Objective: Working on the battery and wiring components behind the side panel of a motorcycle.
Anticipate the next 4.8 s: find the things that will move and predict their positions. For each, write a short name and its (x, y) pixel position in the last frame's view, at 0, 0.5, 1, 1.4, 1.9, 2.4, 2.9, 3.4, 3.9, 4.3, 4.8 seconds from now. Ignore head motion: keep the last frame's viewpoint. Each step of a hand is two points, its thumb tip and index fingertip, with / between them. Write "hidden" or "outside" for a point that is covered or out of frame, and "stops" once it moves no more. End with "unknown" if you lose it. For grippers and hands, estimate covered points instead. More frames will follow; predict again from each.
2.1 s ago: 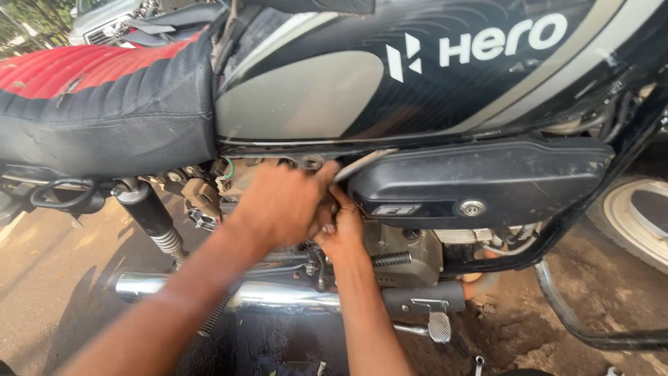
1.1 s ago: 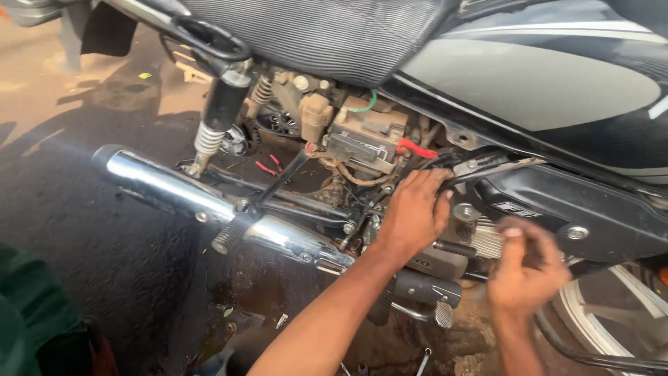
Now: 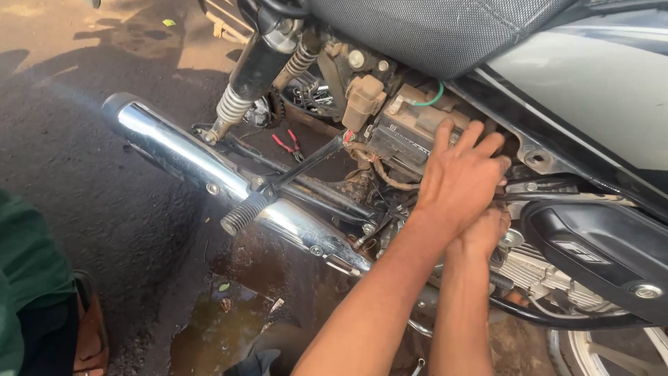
left hand: (496, 180)/(496, 170) (493, 175)/(485, 166) (489, 164)/(480, 169) (488, 169)/(477, 173) (487, 170)/(481, 175) (486, 171)/(476, 174) (495, 174)/(482, 176) (487, 172)/(479, 176) (495, 186)/(492, 161) (534, 185)/(518, 157) (530, 166)/(503, 156)
right hand: (494, 194)/(487, 175) (520, 191)/(536, 177) (507, 176)/(517, 163) (509, 173)/(514, 160) (510, 172)/(510, 161) (509, 171)/(519, 160) (506, 183)/(524, 160) (531, 181)/(528, 170) (528, 241)/(535, 226) (545, 301)/(539, 282) outside

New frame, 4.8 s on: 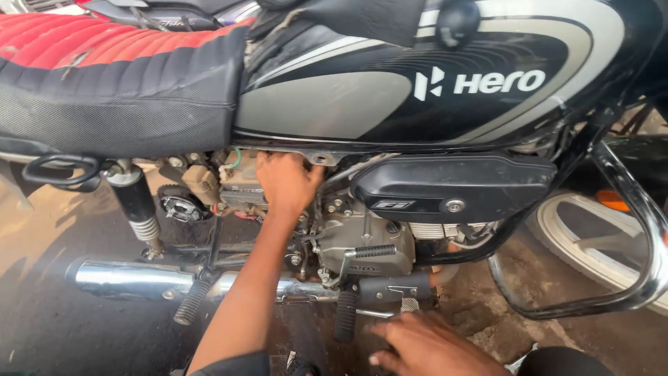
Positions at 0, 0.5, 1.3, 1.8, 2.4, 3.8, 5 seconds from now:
left hand: (323, 167)/(305, 170) (322, 161)/(309, 169) (318, 192)/(316, 177) (313, 195)/(313, 181) (325, 182)/(315, 180) (331, 177)/(307, 192) (327, 181)/(313, 185)
right hand: (376, 363)/(378, 338) (359, 340)/(352, 336) (331, 232)/(340, 210) (339, 181)/(329, 187) (335, 190)/(337, 178) (357, 167)/(350, 170) (347, 173)/(342, 177)

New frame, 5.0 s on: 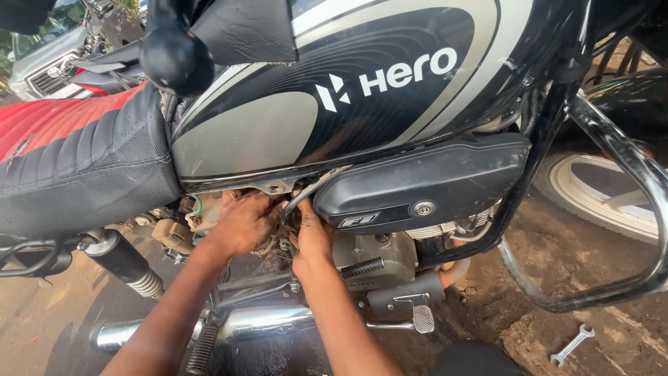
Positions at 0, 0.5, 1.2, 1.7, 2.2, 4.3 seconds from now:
left hand: (280, 205)/(271, 212) (280, 203)/(273, 208) (287, 195)/(266, 216) (278, 200)/(265, 216) (271, 200)/(262, 215) (279, 190)/(251, 198)
right hand: (297, 193)/(299, 196) (292, 194)/(286, 194) (295, 200)/(291, 200) (287, 203)/(284, 218) (286, 197)/(289, 208) outside

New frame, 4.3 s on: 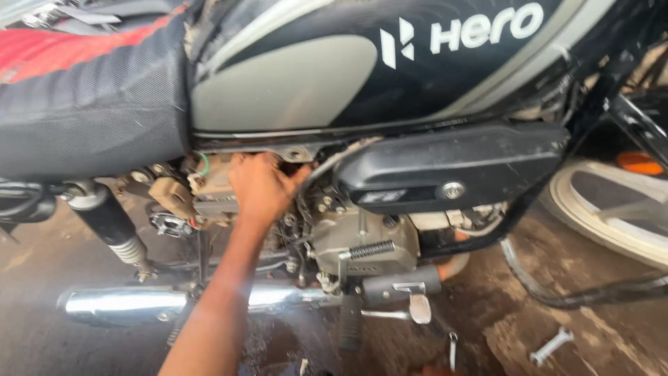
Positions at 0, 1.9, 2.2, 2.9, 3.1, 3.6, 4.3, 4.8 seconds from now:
green-handled screwdriver: hidden outside outside outside outside (464, 248) hidden hidden
left hand: (309, 169)/(277, 174) outside/(418, 364) outside outside outside (264, 242)/(264, 214) (296, 167)/(273, 160) (305, 159)/(281, 162)
right hand: outside outside/(511, 368) outside/(505, 369) outside outside (500, 295)/(490, 249) (380, 166)/(383, 158) (385, 151)/(389, 139)

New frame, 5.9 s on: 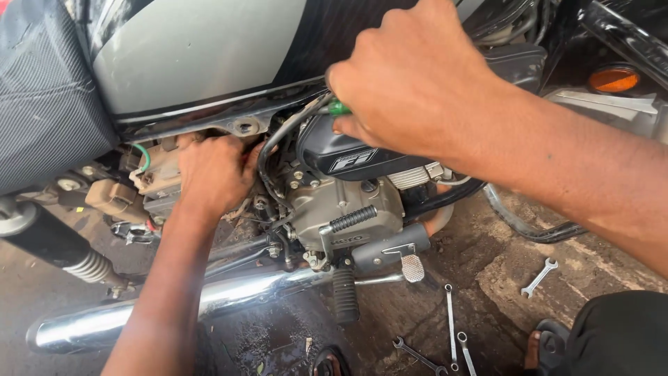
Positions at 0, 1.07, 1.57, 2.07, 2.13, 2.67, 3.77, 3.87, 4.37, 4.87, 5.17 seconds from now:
green-handled screwdriver: (332, 109) (385, 152) hidden hidden hidden hidden hidden hidden hidden hidden hidden
left hand: (265, 145)/(242, 162) (254, 160)/(235, 164) (254, 154)/(250, 161) (263, 162)/(245, 160) (263, 158)/(245, 159) (244, 165)/(246, 166) (262, 146)/(259, 150) (263, 147)/(262, 152) (267, 155)/(260, 156) (260, 160)/(253, 156) (262, 159)/(255, 157)
right hand: (348, 133)/(377, 95) (407, 183)/(438, 144) unknown

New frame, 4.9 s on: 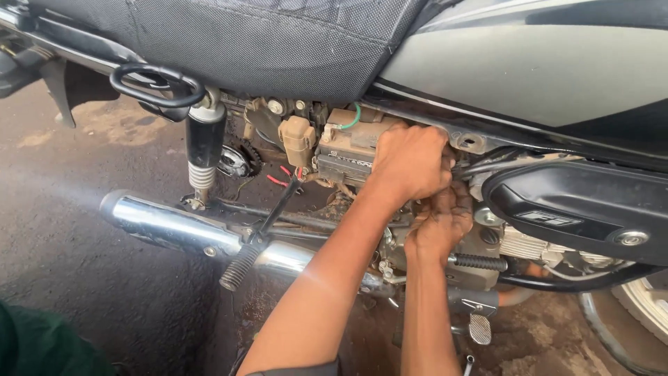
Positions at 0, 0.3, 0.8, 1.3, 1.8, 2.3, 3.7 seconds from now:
black wiring lead with connector: hidden (465, 213) (484, 221) (449, 193) (419, 210) (419, 210) (409, 215)
left hand: (445, 169)/(435, 162) (449, 170)/(438, 164) (391, 183)/(394, 166) (422, 186)/(428, 151) (400, 277)/(410, 237) (519, 345)/(516, 311) (391, 264)/(364, 237)
right hand: (445, 183)/(454, 176) (437, 201)/(449, 195) (457, 211)/(465, 200) (460, 187)/(443, 178) (412, 269)/(424, 218) (477, 292)/(471, 271) (378, 217)/(371, 215)

